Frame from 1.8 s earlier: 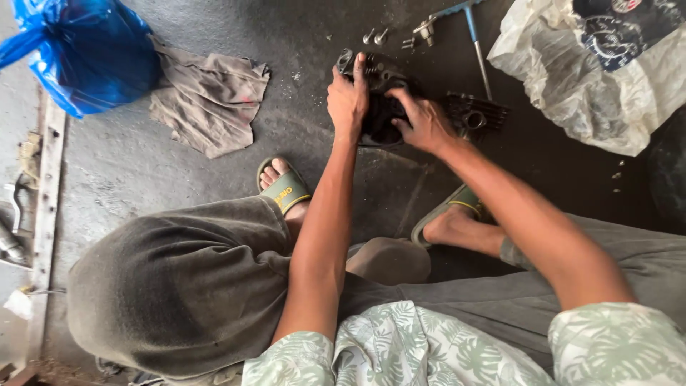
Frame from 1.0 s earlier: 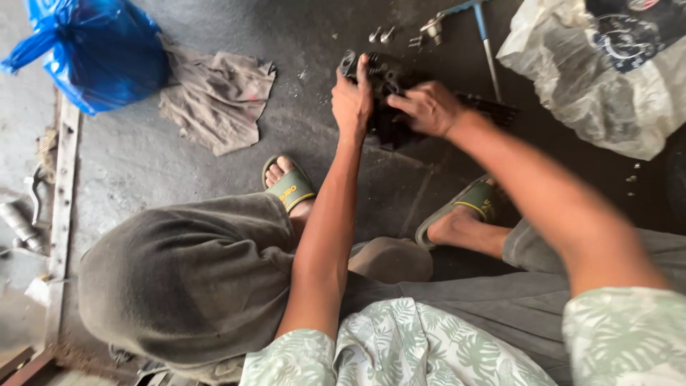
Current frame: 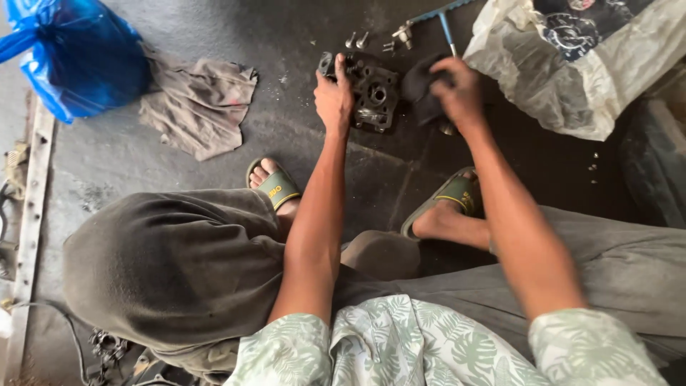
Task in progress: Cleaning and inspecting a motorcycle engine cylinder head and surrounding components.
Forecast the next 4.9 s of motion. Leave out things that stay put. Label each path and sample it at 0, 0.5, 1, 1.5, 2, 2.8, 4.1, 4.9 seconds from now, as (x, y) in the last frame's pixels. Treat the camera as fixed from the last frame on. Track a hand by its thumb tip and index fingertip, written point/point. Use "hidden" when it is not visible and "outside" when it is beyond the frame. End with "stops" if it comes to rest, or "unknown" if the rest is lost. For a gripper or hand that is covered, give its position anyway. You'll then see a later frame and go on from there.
metal motorcycle cylinder head: (367, 92) (365, 91) (367, 97) (371, 89) (366, 110) (339, 108) (354, 100) (359, 96)
black cleaning rag: (424, 88) (400, 104) (404, 102) (416, 108) (418, 127) (373, 113) (359, 114) (363, 117)
left hand: (341, 56)/(325, 65) (344, 59)/(330, 69) (345, 65)/(330, 73) (346, 62)/(325, 77) (331, 66)/(316, 94) (298, 72)/(292, 79) (328, 74)/(331, 77) (336, 71)/(340, 76)
right hand: (447, 81)/(445, 62) (413, 119)/(390, 115) (383, 117)/(379, 85) (437, 108)/(437, 99) (438, 118)/(438, 114) (397, 97)/(392, 87) (358, 141)/(345, 132) (351, 146)/(348, 133)

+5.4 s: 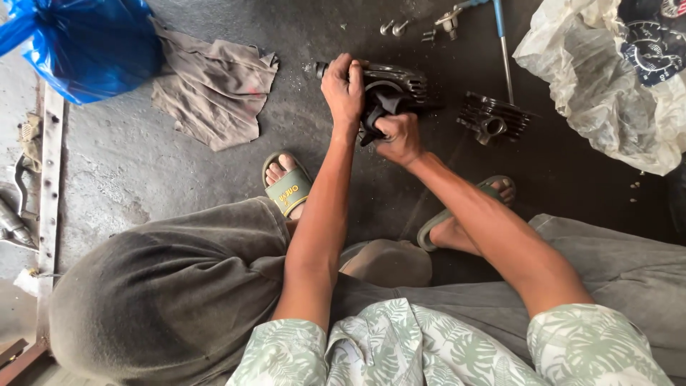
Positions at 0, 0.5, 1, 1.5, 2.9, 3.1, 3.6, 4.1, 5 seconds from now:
metal motorcycle cylinder head: (384, 90) (385, 93) (386, 88) (386, 98) (395, 115) (395, 115) (395, 115) (395, 115) (369, 90)
black cleaning rag: (384, 109) (377, 114) (384, 107) (374, 129) (435, 62) (460, 93) (463, 104) (474, 95) (387, 91)
left hand: (355, 61)/(361, 67) (359, 60)/(360, 65) (359, 58)/(363, 62) (360, 56)/(362, 60) (425, 74)/(427, 42) (481, 93)/(473, 76) (406, 67)/(461, 61) (418, 95)/(417, 98) (349, 79)/(340, 62)
right hand: (372, 136)/(382, 132) (358, 129)/(367, 115) (380, 142)/(371, 118) (369, 130)/(376, 126) (439, 94)/(423, 69) (483, 78)/(457, 73) (491, 84)/(470, 79) (546, 54)/(549, 60) (385, 133)/(375, 99)

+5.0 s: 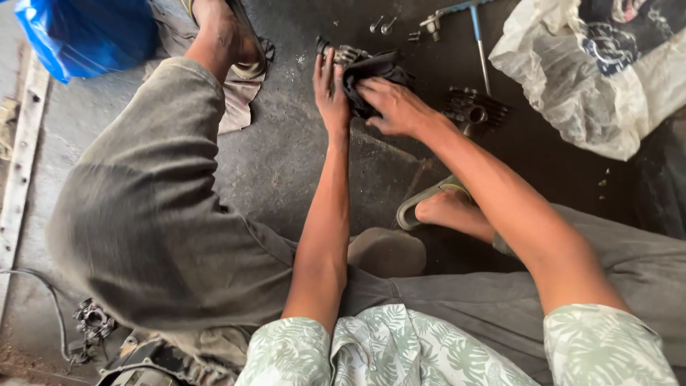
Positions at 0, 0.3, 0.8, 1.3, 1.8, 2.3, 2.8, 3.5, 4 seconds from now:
metal motorcycle cylinder head: (358, 73) (363, 59) (369, 64) (376, 72) (374, 73) (375, 72) (367, 71) (374, 68) (372, 67)
black cleaning rag: (373, 81) (370, 81) (362, 71) (364, 77) (363, 78) (364, 72) (417, 56) (404, 34) (366, 51)
left hand: (338, 68)/(331, 50) (351, 44)/(351, 26) (329, 49)/(357, 48) (334, 43)/(363, 52) (336, 44)/(364, 52) (338, 43)/(366, 49) (317, 81)/(319, 72) (365, 74)/(336, 60) (349, 81)/(339, 53)
right hand: (368, 123)/(361, 87) (373, 118)/(368, 110) (372, 72)/(361, 64) (373, 90)/(366, 94) (376, 87)/(363, 89) (370, 92)/(365, 94) (419, 35)/(426, 19) (401, 32)/(405, 22) (363, 65)/(358, 60)

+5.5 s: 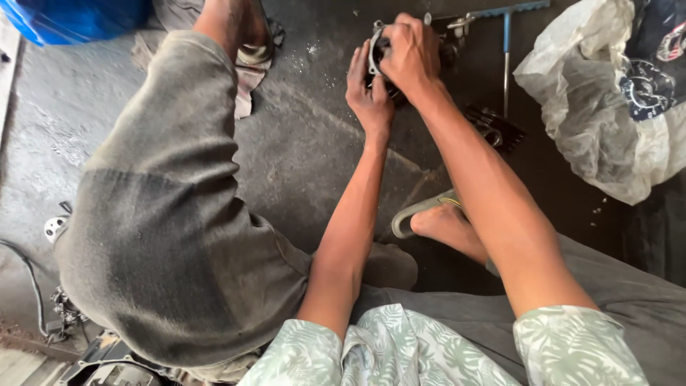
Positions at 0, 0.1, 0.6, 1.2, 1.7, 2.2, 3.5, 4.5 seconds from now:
metal motorcycle cylinder head: (399, 60) (400, 57) (400, 54) (403, 63) (407, 63) (412, 80) (401, 80) (416, 88)
black cleaning rag: (386, 49) (385, 51) (385, 46) (394, 58) (395, 56) (411, 70) (407, 92) (421, 87)
left hand: (374, 75)/(365, 43) (376, 74)/(368, 42) (374, 72)/(364, 38) (376, 72)/(376, 39) (377, 71)/(378, 37) (386, 87)/(392, 54) (387, 81)/(373, 68) (401, 73)/(394, 57)
right hand: (392, 53)/(389, 42) (391, 49)/(384, 40) (387, 43)/(383, 35) (407, 69)/(408, 71) (393, 57)/(387, 46) (404, 67)/(410, 58) (408, 101)/(407, 90) (442, 79)/(445, 74)

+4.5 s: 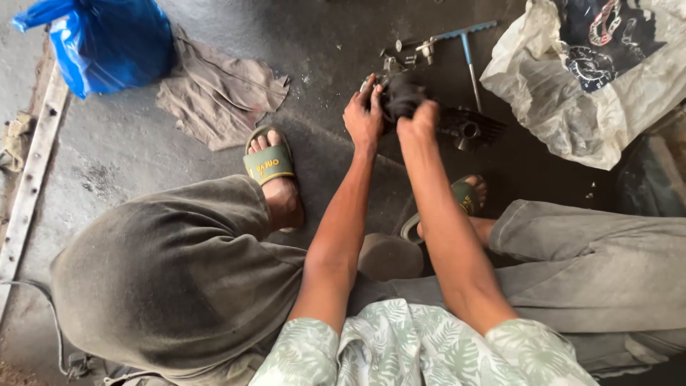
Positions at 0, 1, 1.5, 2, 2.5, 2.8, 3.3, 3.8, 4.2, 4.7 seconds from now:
metal motorcycle cylinder head: (394, 96) (375, 88) (380, 85) (377, 88) (382, 88) (383, 88) (383, 89) (380, 88) (388, 84) (382, 82)
black cleaning rag: (403, 96) (417, 88) (389, 61) (386, 63) (390, 63) (391, 65) (388, 68) (390, 68) (480, 91) (365, 178)
left hand: (377, 86)/(370, 74) (351, 83)/(347, 69) (355, 84)/(350, 62) (353, 83)/(349, 64) (357, 85)/(354, 66) (359, 83)/(358, 65) (355, 80)/(353, 66) (355, 82)/(355, 59) (356, 78)/(358, 58) (362, 84)/(347, 68)
right hand: (421, 85)/(422, 81) (430, 82)/(436, 66) (373, 83)/(363, 72) (369, 81)/(364, 76) (375, 79)/(370, 77) (369, 79)/(372, 76) (371, 76)/(369, 76) (363, 68)/(369, 63) (516, 83)/(496, 71) (357, 166)/(364, 161)

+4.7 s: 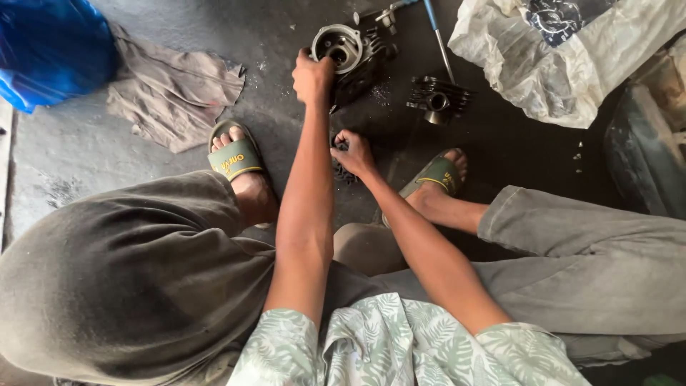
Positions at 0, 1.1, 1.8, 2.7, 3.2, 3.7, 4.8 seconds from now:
metal motorcycle cylinder head: (347, 58) (310, 105) (306, 101) (302, 75) (340, 54) (316, 61) (345, 79)
black cleaning rag: (343, 161) (343, 147) (358, 117) (366, 120) (362, 122) (366, 123) (369, 124)
left hand: (325, 63)/(309, 48) (295, 122)/(285, 83) (292, 118)/(291, 95) (281, 86)/(275, 78) (321, 58)/(307, 34) (299, 54)/(289, 37) (320, 88)/(333, 52)
right hand: (334, 150)/(340, 144) (342, 139)/(345, 134) (365, 87)/(357, 89) (385, 98)/(382, 96) (385, 108)/(384, 104) (390, 101)/(390, 94) (393, 101)/(394, 97)

